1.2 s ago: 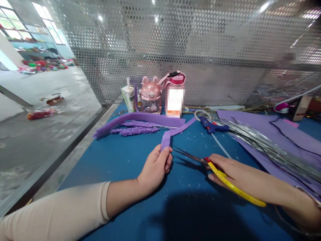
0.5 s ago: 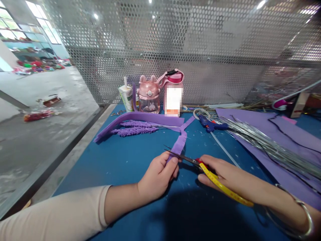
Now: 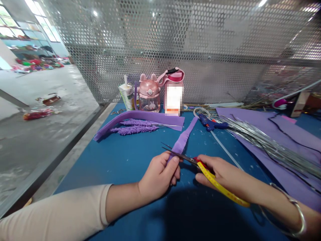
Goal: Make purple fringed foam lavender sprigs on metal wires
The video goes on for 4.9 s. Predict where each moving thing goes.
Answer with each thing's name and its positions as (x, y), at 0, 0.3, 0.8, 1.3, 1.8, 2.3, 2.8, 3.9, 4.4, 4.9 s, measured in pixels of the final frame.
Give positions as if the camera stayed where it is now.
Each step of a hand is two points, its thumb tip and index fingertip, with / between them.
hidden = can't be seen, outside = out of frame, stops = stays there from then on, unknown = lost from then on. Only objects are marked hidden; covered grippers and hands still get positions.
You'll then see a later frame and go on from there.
left hand: (178, 157)/(181, 164) (178, 157)/(182, 164) (178, 157)/(181, 164) (178, 155)/(181, 164) (179, 157)/(181, 174) (179, 157)/(182, 168) (179, 157)/(183, 164) (180, 156)/(183, 171) (179, 156)/(182, 170) (178, 156)/(181, 162)
right hand: (194, 177)/(202, 175) (191, 176)/(202, 173) (192, 176)/(204, 173) (195, 185)/(201, 167) (195, 187)/(199, 167) (192, 182)/(202, 170) (194, 171)/(203, 170) (195, 186)/(202, 169) (194, 179)/(203, 171) (193, 175)/(204, 170)

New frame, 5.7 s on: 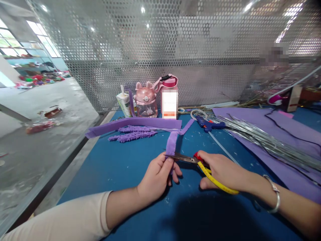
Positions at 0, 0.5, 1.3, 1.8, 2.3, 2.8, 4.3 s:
left hand: (174, 156)/(179, 163) (176, 159)/(181, 167) (176, 159)/(181, 165) (176, 159)/(180, 166) (177, 159)/(181, 170) (178, 160)/(182, 174) (178, 161)/(180, 171)
right hand: (198, 187)/(203, 167) (195, 185)/(203, 169) (193, 175)/(201, 168) (196, 182)/(202, 165) (196, 191)/(201, 167) (194, 184)/(203, 169) (194, 192)/(188, 160)

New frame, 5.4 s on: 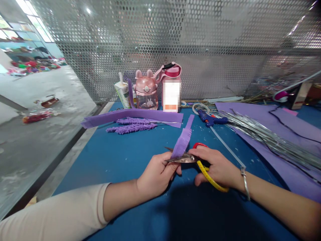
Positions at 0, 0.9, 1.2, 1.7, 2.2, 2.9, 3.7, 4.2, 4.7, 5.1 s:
left hand: (178, 160)/(181, 173) (180, 157)/(182, 173) (178, 155)/(181, 168) (178, 156)/(180, 165) (179, 161)/(182, 169) (180, 162)/(183, 173) (181, 159)/(184, 171) (180, 157)/(183, 171) stops
right hand: (195, 187)/(187, 155) (194, 165)/(188, 160) (194, 183)/(190, 154) (197, 195)/(188, 155) (197, 199)/(187, 156) (196, 197)/(188, 163) (196, 184)/(189, 158) (198, 190)/(190, 157) (201, 198)/(189, 156) (197, 191)/(189, 159)

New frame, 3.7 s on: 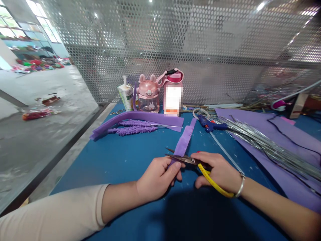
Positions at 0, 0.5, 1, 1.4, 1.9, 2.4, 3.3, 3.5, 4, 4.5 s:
purple fringed foam strip: (183, 143) (182, 143) (178, 142) (179, 143) (179, 143) (179, 142) (180, 141) (175, 140) (178, 143) (180, 144)
left hand: (180, 163)/(184, 175) (179, 161)/(182, 175) (179, 158)/(180, 172) (179, 160)/(181, 175) (178, 159)/(180, 175) (180, 160)/(181, 173) (180, 159)/(182, 166) (178, 156)/(181, 167) (180, 159)/(181, 173) (180, 161)/(182, 173)
right hand: (195, 189)/(189, 162) (196, 195)/(189, 161) (199, 203)/(189, 160) (195, 196)/(188, 163) (191, 187)/(188, 163) (192, 186)/(188, 162) (196, 190)/(190, 164) (199, 201)/(190, 159) (201, 204)/(189, 161) (198, 195)/(188, 165)

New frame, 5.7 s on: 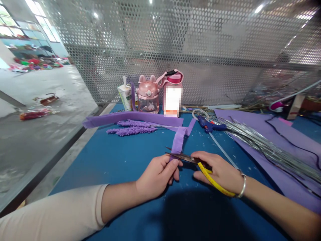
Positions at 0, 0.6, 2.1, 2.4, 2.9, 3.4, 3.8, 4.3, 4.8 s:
left hand: (179, 160)/(183, 168) (178, 160)/(180, 177) (178, 160)/(181, 177) (177, 159)/(180, 176) (180, 162)/(182, 179) (180, 161)/(184, 170) (179, 160)/(182, 168) (179, 160)/(182, 174) (180, 162)/(182, 175)
right hand: (195, 176)/(190, 163) (197, 198)/(189, 162) (198, 202)/(190, 164) (198, 201)/(189, 162) (197, 193)/(190, 167) (197, 181)/(192, 164) (196, 185)/(193, 164) (202, 203)/(191, 161) (201, 202)/(190, 165)

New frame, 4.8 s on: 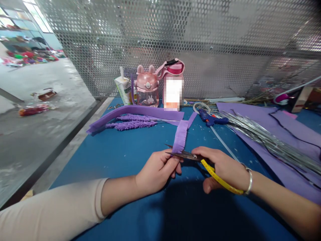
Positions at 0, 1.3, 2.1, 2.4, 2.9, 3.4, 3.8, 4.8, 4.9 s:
purple fringed foam strip: (180, 137) (176, 136) (175, 132) (174, 134) (178, 136) (178, 135) (183, 133) (186, 139) (188, 140)
left hand: (180, 156)/(182, 169) (178, 155)/(182, 168) (177, 151)/(181, 160) (176, 151)/(179, 161) (178, 154)/(180, 164) (179, 154)/(181, 166) (179, 153)/(182, 161) (179, 157)/(181, 169) (180, 160)/(182, 172)
right hand: (201, 195)/(190, 159) (200, 163)/(192, 162) (195, 170)/(193, 157) (203, 190)/(193, 157) (202, 191)/(190, 159) (196, 176)/(192, 164) (196, 168)/(194, 162) (204, 202)/(192, 159) (203, 203)/(191, 159)

